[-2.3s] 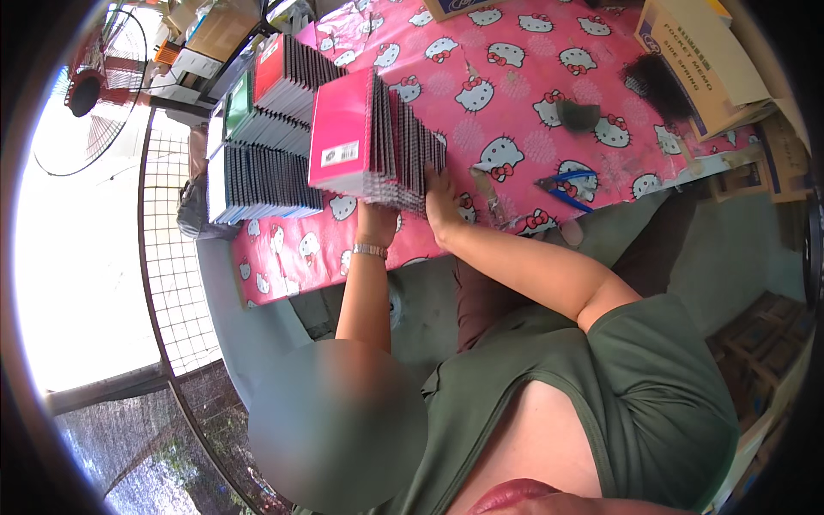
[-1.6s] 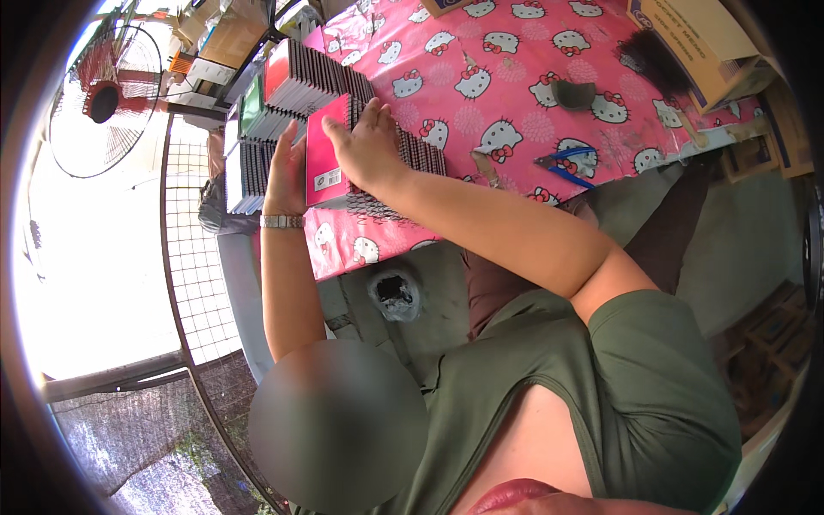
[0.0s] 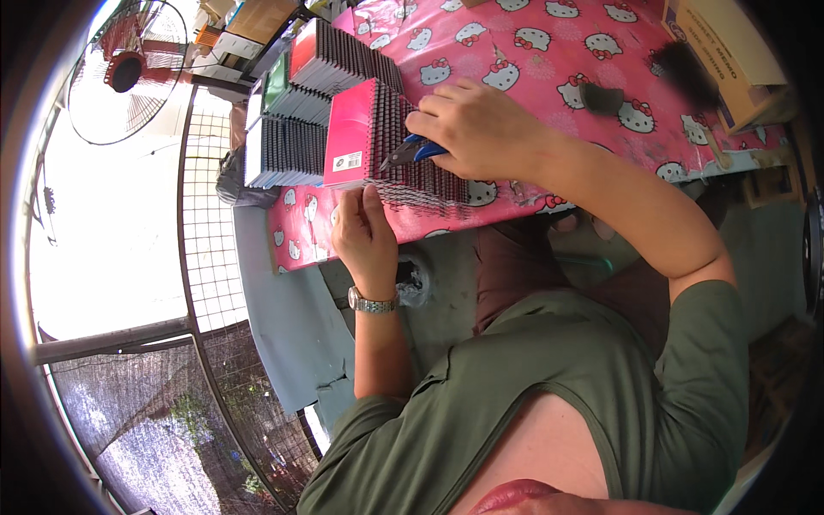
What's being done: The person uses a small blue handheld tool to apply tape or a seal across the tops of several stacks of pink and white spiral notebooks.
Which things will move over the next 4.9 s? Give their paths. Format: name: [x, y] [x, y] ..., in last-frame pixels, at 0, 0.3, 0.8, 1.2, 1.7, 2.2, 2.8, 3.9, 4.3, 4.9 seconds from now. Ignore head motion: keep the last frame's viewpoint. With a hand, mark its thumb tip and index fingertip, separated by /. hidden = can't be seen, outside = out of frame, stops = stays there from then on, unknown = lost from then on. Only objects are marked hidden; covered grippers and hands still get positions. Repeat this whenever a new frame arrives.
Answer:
blue-handled cutting pliers: [412, 151] [401, 156] [403, 153] [404, 163] [412, 164] [416, 165] [423, 167] [435, 167] [434, 172] [446, 169]
bunch of black spiral binding offcuts: hidden hidden hidden [371, 206] [377, 203] [382, 200] [385, 201] [390, 205] [393, 205] [399, 208]
left hand: [371, 189]/[370, 199] [378, 188]/[378, 195] [362, 206]/[372, 197] [386, 192]/[386, 195] [388, 195]/[393, 197] [395, 197]/[396, 197] [401, 198]/[400, 200] [402, 202]/[402, 204] [410, 203]/[410, 200] [409, 206]/[406, 205]
right hand: [438, 153]/[423, 129] [419, 144]/[405, 127] [422, 134]/[412, 127] [423, 140]/[423, 136] [428, 138]/[426, 136] [426, 136]/[428, 135] [445, 145]/[442, 143] [450, 148]/[452, 144] [451, 157]/[455, 153] [457, 154]/[458, 147]

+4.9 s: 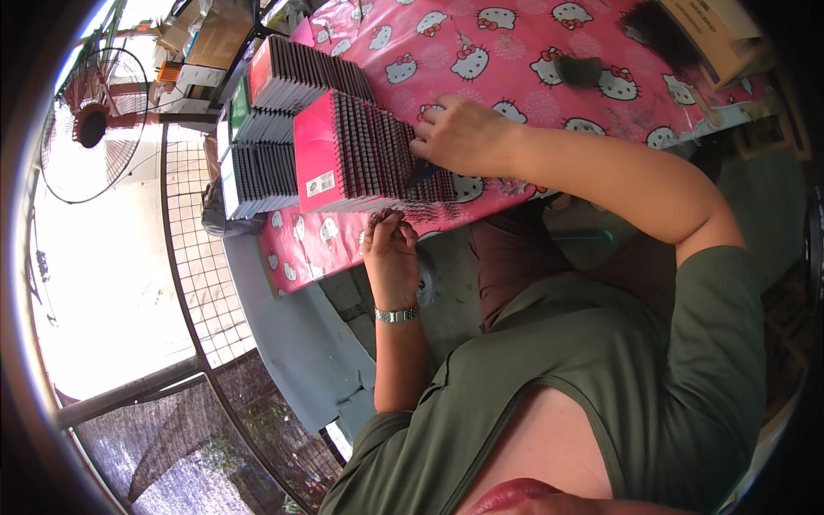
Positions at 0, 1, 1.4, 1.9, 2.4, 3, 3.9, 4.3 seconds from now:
blue-handled cutting pliers: [424, 171] [422, 176] [422, 182] [421, 183] [424, 186] [430, 185] [438, 191] [441, 191]
bunch of black spiral binding offcuts: [382, 219] [386, 219] [391, 218] [388, 221] [394, 220] [398, 222] [401, 223] [408, 220]
left hand: [392, 215]/[388, 215] [400, 214]/[399, 212] [411, 211]/[402, 210] [408, 213]/[402, 208] [415, 211]/[408, 212] [415, 212]/[413, 217] [423, 214]/[415, 212] [422, 212]/[419, 213]
right hand: [433, 153]/[433, 145] [433, 157]/[439, 154] [441, 165]/[442, 161] [436, 167]/[441, 163] [443, 170]/[446, 166] [445, 166]/[448, 163] [450, 174]/[455, 173] [449, 173]/[453, 171]

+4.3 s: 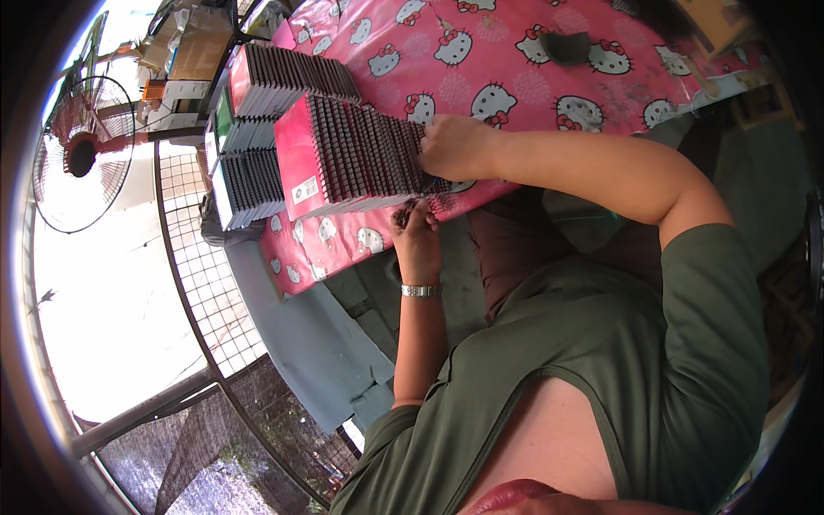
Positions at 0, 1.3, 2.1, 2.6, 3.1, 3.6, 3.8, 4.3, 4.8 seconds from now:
blue-handled cutting pliers: [434, 183] [446, 179] [451, 184] [451, 185] [453, 184] [456, 184] [457, 185] [458, 188] [474, 195]
bunch of black spiral binding offcuts: [403, 215] [414, 211] [419, 211] [417, 213] [425, 211] [426, 213] [429, 208] [435, 207] [430, 234]
left hand: [416, 206]/[414, 207] [430, 206]/[425, 208] [438, 201]/[433, 207] [434, 205]/[433, 210] [443, 202]/[434, 201] [446, 203]/[434, 203] [449, 201]/[436, 201] [452, 198]/[436, 198] [441, 228]/[432, 229]
right hand: [440, 164]/[444, 161] [446, 156]/[448, 152] [459, 165]/[462, 163] [461, 167]/[464, 164] [463, 166]/[467, 164] [466, 167]/[469, 164] [457, 164]/[459, 159] [462, 165]/[463, 160] [483, 198]/[460, 180]

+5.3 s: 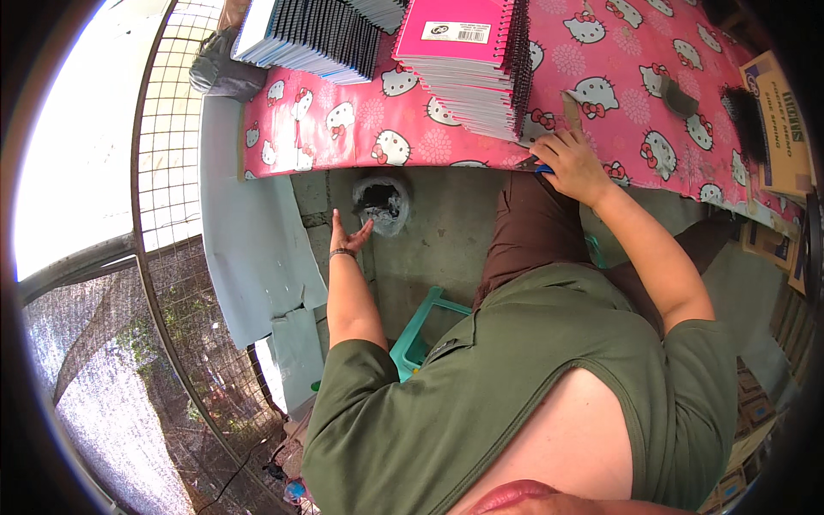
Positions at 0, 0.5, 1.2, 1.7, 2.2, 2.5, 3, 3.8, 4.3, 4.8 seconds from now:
blue-handled cutting pliers: [538, 167] [466, 234] [577, 90] [531, 90] [542, 96] [529, 122] [535, 102] [543, 96] [534, 99] [527, 103]
left hand: [337, 207]/[352, 229] [433, 209]/[441, 207] outside [496, 41]/outside [488, 60]/[474, 3] [474, 59]/[463, 5] [483, 55]/[467, 7] [474, 43]/[462, 0] [472, 54]/outside [470, 57]/outside
right hand: [544, 172]/[535, 148] [473, 234]/[465, 220] [565, 135]/[578, 62] [531, 124]/[534, 69] [537, 124]/[536, 77] [532, 132]/[522, 112] [524, 124]/[512, 99] [532, 119]/[530, 72] [530, 125]/[516, 97] [525, 126]/[509, 105]

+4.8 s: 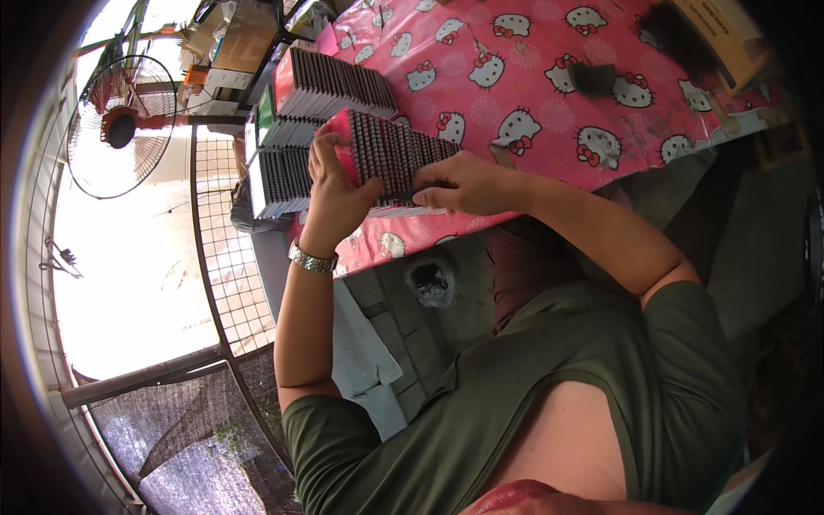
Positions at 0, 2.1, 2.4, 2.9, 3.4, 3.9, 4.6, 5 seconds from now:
blue-handled cutting pliers: [425, 194] [442, 189] [443, 188] [445, 189] [447, 191] [447, 191] [451, 189] [456, 194]
left hand: [376, 182]/[344, 139] [401, 178]/[395, 110] [398, 179]/[400, 117] [398, 156]/[400, 128] [401, 174]/[397, 128] [407, 177]/[406, 121] [407, 185]/[409, 123] [412, 186]/[410, 125]
right hand: [424, 216]/[418, 200] [445, 207]/[433, 179] [440, 208]/[435, 193] [450, 214]/[431, 182] [445, 216]/[432, 192] [450, 212]/[435, 186] [453, 210]/[440, 184] [452, 219]/[444, 201]

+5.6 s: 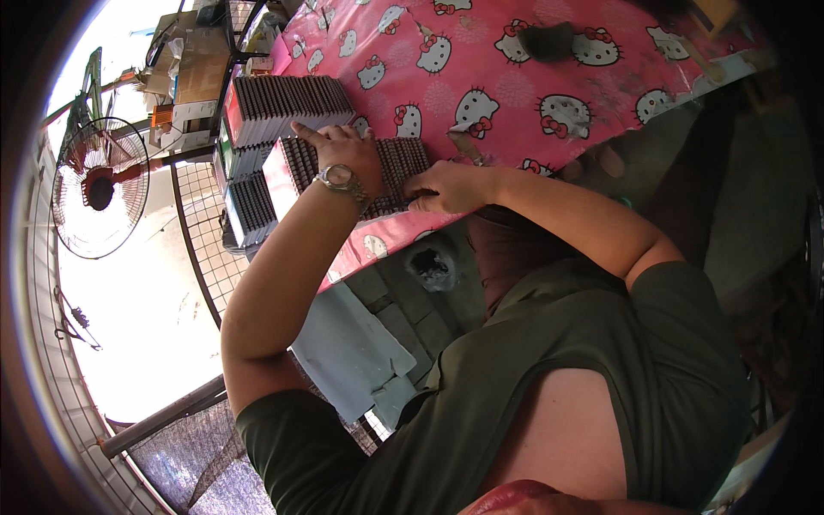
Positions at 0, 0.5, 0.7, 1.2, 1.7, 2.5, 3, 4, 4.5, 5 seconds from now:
blue-handled cutting pliers: [420, 194] [417, 193] [419, 191] [420, 191] [423, 190] [431, 192] stops
right hand: [419, 220]/[409, 203] [423, 215]/[402, 190] [419, 215]/[406, 196] [423, 212]/[410, 191] [423, 209]/[415, 188] [434, 208]/[423, 187] [436, 206]/[425, 185] [440, 206]/[433, 187] stops

